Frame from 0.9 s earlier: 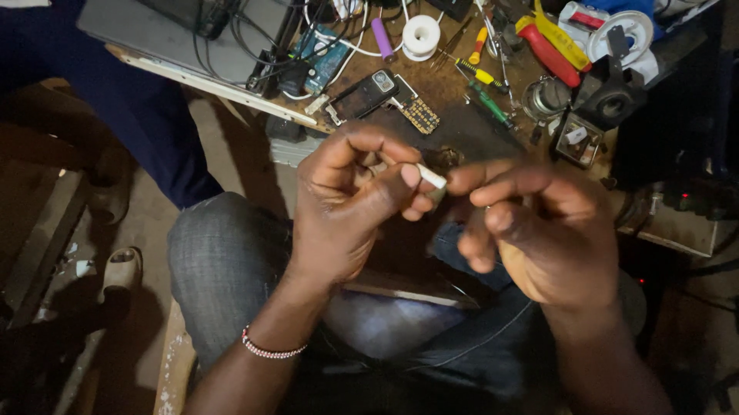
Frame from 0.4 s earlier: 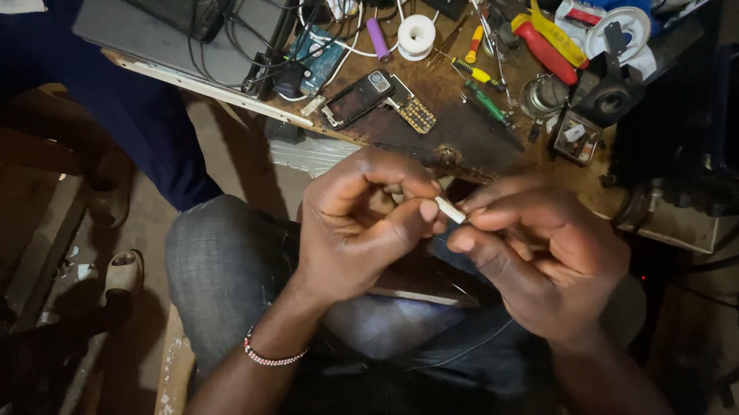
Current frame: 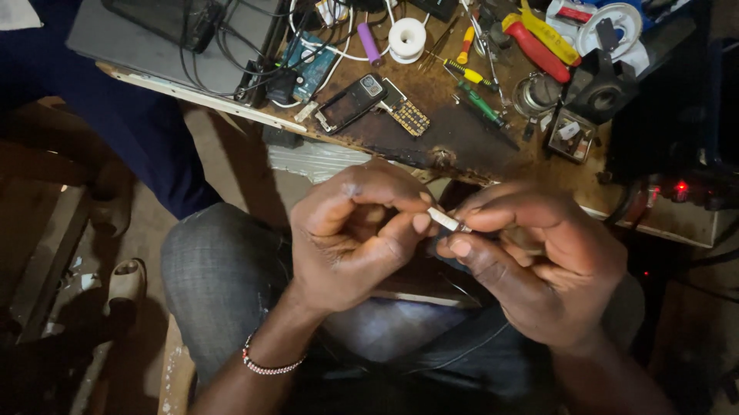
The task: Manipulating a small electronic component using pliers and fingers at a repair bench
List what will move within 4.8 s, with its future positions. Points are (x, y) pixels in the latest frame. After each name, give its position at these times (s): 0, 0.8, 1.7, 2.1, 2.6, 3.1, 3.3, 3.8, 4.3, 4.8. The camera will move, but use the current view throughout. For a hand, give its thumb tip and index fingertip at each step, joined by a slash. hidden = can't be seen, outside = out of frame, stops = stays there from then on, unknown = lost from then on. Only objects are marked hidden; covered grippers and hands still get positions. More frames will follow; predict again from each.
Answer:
small white cylindrical component: (443, 219) (438, 213) (448, 222) (449, 221) (452, 224) (467, 227) (480, 240) (473, 236) (461, 232) (461, 230)
left hand: (423, 215)/(419, 206) (420, 212)/(411, 199) (428, 220)/(425, 211) (428, 217)/(426, 215) (428, 222)/(429, 221) (436, 239)/(443, 226) (451, 260)/(453, 235) (443, 246)/(460, 231) (434, 240)/(444, 245) (435, 247)/(443, 236)
right hand: (459, 244)/(479, 217) (470, 242)/(472, 221) (461, 243)/(479, 227) (459, 240)/(478, 224) (472, 236)/(479, 223) (481, 241)/(501, 229) (492, 253)/(512, 240) (493, 249)/(514, 234) (470, 248)/(491, 227) (482, 249)/(495, 227)

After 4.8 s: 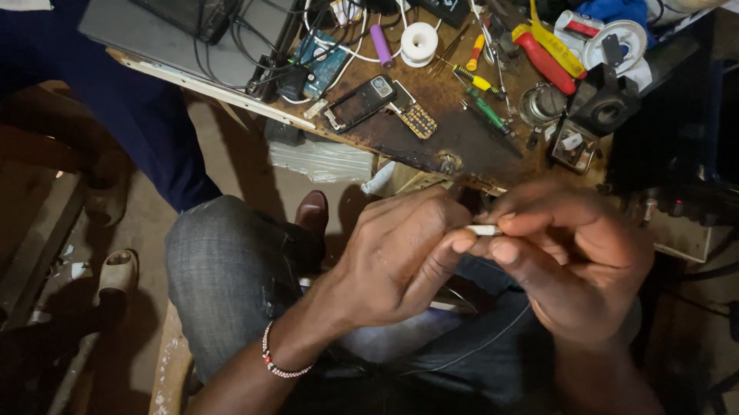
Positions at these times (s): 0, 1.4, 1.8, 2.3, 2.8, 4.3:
small white cylindrical component: (480, 229) (480, 243) (477, 243) (468, 224) (470, 220) (468, 216)
left hand: (460, 244)/(463, 234) (457, 249)/(457, 254) (457, 247)/(458, 253) (456, 208)/(442, 251) (459, 213)/(458, 240) (449, 204)/(442, 245)
right hand: (499, 249)/(511, 229) (499, 248)/(490, 237) (491, 247)/(485, 234) (480, 232)/(476, 211) (480, 233)/(482, 207) (489, 227)/(486, 206)

